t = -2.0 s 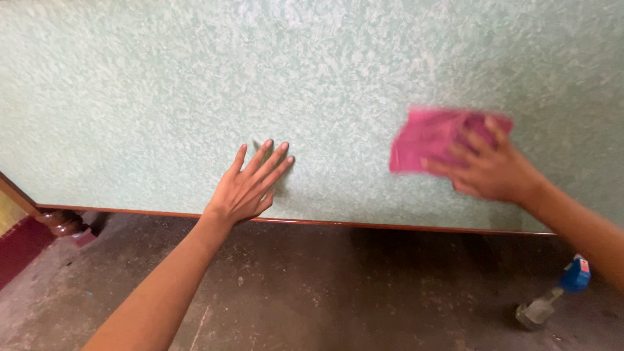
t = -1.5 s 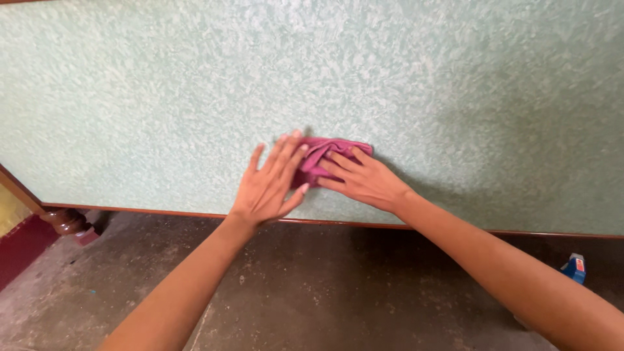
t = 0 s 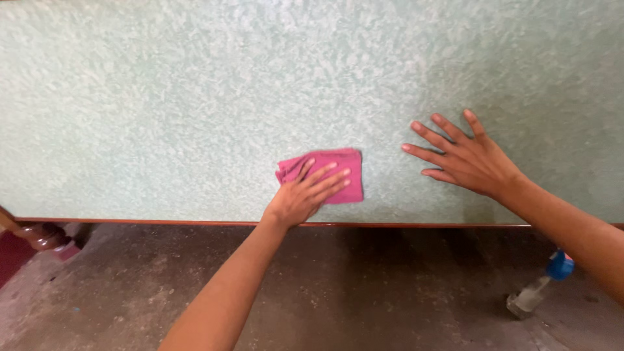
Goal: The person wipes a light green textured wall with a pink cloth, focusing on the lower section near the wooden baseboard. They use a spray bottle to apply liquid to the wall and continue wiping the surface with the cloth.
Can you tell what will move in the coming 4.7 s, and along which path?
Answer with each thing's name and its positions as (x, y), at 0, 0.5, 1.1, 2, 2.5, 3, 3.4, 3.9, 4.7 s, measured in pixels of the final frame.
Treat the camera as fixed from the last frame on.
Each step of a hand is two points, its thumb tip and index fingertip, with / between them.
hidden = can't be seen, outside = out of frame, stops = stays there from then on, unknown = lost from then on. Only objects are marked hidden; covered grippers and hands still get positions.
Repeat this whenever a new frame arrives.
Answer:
pink cloth: (323, 176) (239, 152) (278, 202) (268, 202) (345, 160) (226, 148) (341, 192) (280, 103) (357, 88)
left hand: (320, 199)/(348, 180) (258, 177)/(265, 147) (269, 205)/(301, 203) (270, 229)/(295, 208) (353, 192)/(373, 165) (257, 176)/(252, 139) (338, 222)/(367, 199) (307, 136)/(306, 91) (382, 126)/(397, 75)

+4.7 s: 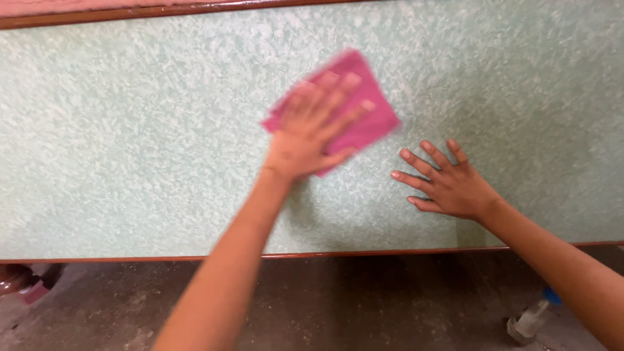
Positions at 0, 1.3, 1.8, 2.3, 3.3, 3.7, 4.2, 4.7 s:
pink cloth: (332, 113) (329, 155) (557, 161) (377, 168) (349, 169) (563, 171) (371, 159) (452, 166)
left hand: (360, 149)/(370, 100) (282, 176)/(284, 124) (310, 183)/(315, 143) (305, 164)/(294, 133) (301, 168)/(292, 138) stops
right hand: (408, 198)/(393, 171) (306, 169)/(300, 127) (545, 136)/(607, 130) (337, 173)/(364, 135) (319, 197)/(305, 167) (518, 191)/(513, 159) (335, 184)/(326, 152) (439, 183)/(411, 173)

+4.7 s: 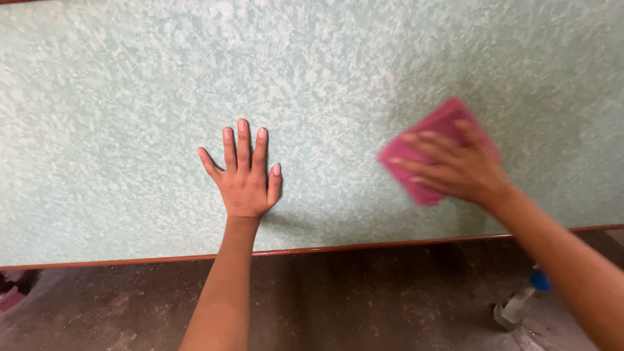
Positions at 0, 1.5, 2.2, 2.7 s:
pink cloth: (440, 152) (400, 129) (511, 154) (316, 131)
right hand: (426, 170)/(397, 161) (364, 158)/(351, 127) (473, 187)/(469, 154) (291, 161)/(272, 124)

